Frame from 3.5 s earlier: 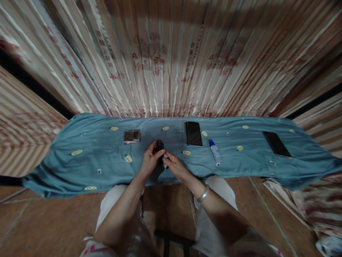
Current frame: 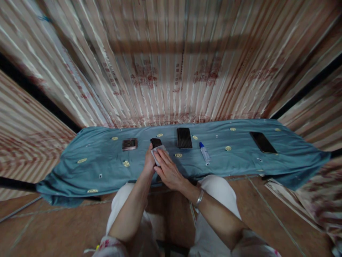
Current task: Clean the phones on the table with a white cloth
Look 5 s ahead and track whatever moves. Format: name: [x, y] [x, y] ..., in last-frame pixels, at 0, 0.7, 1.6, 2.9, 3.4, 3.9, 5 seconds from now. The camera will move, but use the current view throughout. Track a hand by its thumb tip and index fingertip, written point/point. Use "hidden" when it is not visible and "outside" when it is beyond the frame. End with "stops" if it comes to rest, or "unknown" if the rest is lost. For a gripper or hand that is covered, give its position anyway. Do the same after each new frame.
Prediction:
black flip phone: hidden [165, 158] [155, 161] [153, 153] [146, 152] [151, 151] [152, 153]
white cloth: [157, 153] [166, 144] [155, 150] [158, 147] [154, 157] stops
right hand: [156, 167]/[154, 151] [167, 149]/[164, 138] [156, 161]/[149, 150] [160, 151]/[155, 143] [160, 161]/[150, 154] [155, 161]/[149, 158] [156, 163]/[151, 158]

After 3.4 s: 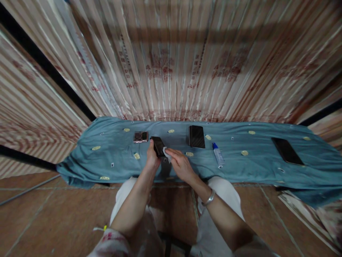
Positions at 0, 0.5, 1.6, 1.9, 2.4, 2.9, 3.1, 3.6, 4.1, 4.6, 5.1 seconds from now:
black flip phone: [158, 146] [162, 146] [163, 148] [163, 148] [176, 150] [182, 152] [179, 151] [183, 155] [178, 150] [163, 150] [163, 150]
white cloth: [166, 153] [164, 152] [165, 153] [167, 152] [190, 137] [193, 132] [186, 134] [190, 134] [194, 140] [171, 153] [172, 150]
right hand: [172, 158]/[162, 149] [167, 157]/[161, 153] [168, 159]/[163, 153] [170, 158]/[165, 152] [191, 141]/[188, 137] [194, 141]/[191, 131] [186, 147]/[181, 136] [194, 139]/[189, 132] [196, 137]/[193, 135] [176, 159]/[170, 153] [174, 158]/[168, 151]

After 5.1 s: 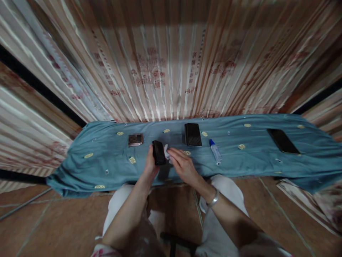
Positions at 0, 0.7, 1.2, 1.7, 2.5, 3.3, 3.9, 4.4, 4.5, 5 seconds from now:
black flip phone: [159, 153] [170, 158] [160, 149] [161, 151] [172, 160] [172, 155] [164, 149] [168, 149] [168, 150] [177, 148]
white cloth: [167, 152] [173, 146] [170, 157] [164, 158] [169, 146] [173, 143] [173, 154] [174, 156] [173, 156] [179, 151]
left hand: [151, 145]/[160, 146] [170, 149]/[173, 151] [155, 142]/[162, 143] [149, 145]/[165, 146] [170, 148]/[173, 147] [172, 146]/[173, 147] [160, 141]/[165, 141] [165, 141]/[168, 143] [166, 141]/[168, 142] [172, 144]/[176, 142]
right hand: [170, 160]/[163, 153] [177, 150]/[171, 145] [172, 158]/[166, 152] [170, 163]/[162, 158] [175, 154]/[167, 145] [177, 149]/[172, 142] [177, 159]/[169, 151] [177, 157]/[171, 152] [177, 158]/[171, 152] [179, 152]/[176, 148]

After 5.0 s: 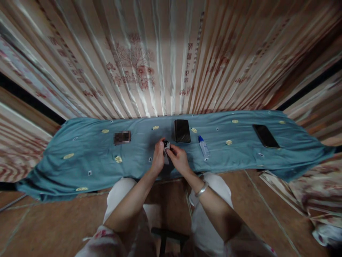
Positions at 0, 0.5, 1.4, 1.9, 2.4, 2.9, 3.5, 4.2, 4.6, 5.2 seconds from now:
black flip phone: [165, 146] [170, 149] [175, 158] [174, 156] [172, 156] [161, 152] [150, 149] [175, 143] [185, 137] [183, 136]
white cloth: [167, 148] [172, 146] [175, 156] [181, 148] [175, 151] [169, 157] [160, 163] [185, 154] [191, 149] [188, 146]
left hand: [160, 142]/[165, 139] [173, 149]/[172, 141] [181, 164]/[177, 144] [180, 164]/[173, 141] [176, 162]/[174, 144] [166, 150]/[163, 143] [149, 138]/[153, 140] [167, 139]/[172, 139] [183, 144]/[181, 137] [181, 143]/[179, 135]
right hand: [167, 150]/[164, 146] [172, 146]/[171, 147] [176, 148]/[175, 150] [181, 140]/[180, 144] [171, 147]/[171, 147] [164, 150]/[165, 153] [157, 155]/[157, 162] [181, 148]/[180, 150] [188, 141]/[187, 145] [187, 141]/[192, 150]

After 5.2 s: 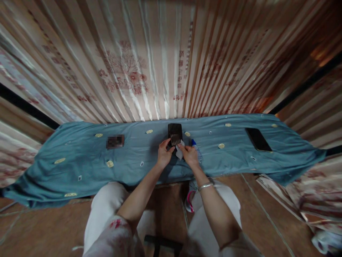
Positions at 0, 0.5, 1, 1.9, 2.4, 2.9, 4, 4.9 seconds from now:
white cloth: [180, 150] [184, 139] [183, 137] [181, 135] [187, 131] [157, 148] [140, 148] [139, 156]
small clear spray bottle with blue top: [196, 149] [196, 149] [196, 149] [196, 149] [196, 149] [196, 149] [195, 149] [156, 153]
right hand: [179, 145]/[184, 155] [183, 138]/[180, 139] [182, 136]/[180, 142] [180, 135]/[178, 141] [185, 132]/[181, 135] [160, 139]/[155, 140] [190, 146]/[193, 143] [149, 148]/[152, 142]

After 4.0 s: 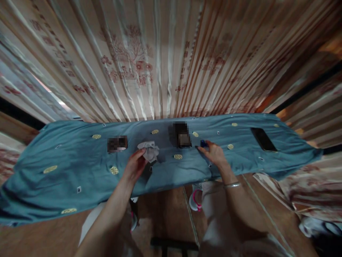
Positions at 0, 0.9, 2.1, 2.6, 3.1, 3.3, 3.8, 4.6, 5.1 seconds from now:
white cloth: [149, 151] [150, 161] [142, 160] stops
small clear spray bottle with blue top: [206, 150] [170, 158] [160, 163] [161, 164] [157, 168] [155, 167] [158, 167] stops
left hand: [146, 149]/[147, 147] [149, 156]/[151, 154] [143, 157]/[142, 155] [145, 162]/[142, 152] [146, 164]/[143, 152] [146, 164]/[144, 152] [146, 164]/[144, 152] [146, 163]/[146, 152] [145, 161]/[145, 153]
right hand: [200, 147]/[203, 143] [160, 151]/[162, 144] [154, 152]/[154, 148] [158, 151]/[153, 145] [152, 161]/[148, 148] [150, 160]/[148, 153] [151, 156]/[151, 151] [154, 153]/[152, 154] [154, 157]/[150, 148]

